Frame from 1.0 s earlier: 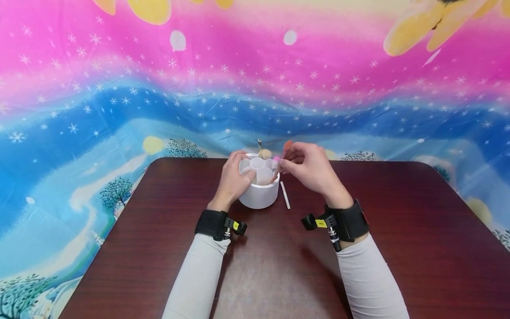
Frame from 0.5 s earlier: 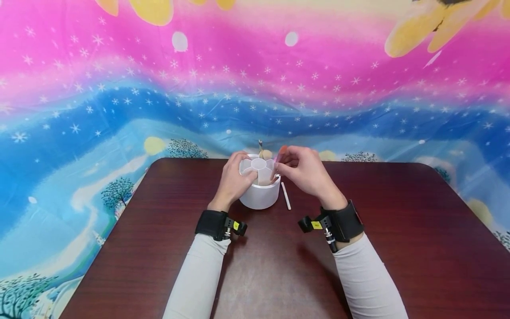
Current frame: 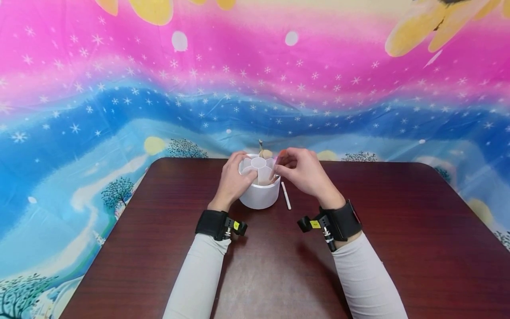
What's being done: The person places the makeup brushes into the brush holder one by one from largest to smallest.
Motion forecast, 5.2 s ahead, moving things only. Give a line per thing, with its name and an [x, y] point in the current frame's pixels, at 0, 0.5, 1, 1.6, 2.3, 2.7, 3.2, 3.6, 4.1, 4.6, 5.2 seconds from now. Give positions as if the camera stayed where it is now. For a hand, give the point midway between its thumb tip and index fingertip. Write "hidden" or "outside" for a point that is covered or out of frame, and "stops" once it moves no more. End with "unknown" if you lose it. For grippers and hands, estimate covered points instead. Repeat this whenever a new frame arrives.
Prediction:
small thin white makeup brush: [286, 195] [286, 195] [286, 195] [286, 195] [287, 196] [290, 195] [294, 182] [297, 173] [298, 157] [294, 152] [278, 161]
right hand: [278, 165] [282, 163] [295, 161] [290, 181] [289, 193] [293, 194] [296, 185] [299, 174] [299, 157] [295, 153] [281, 162]

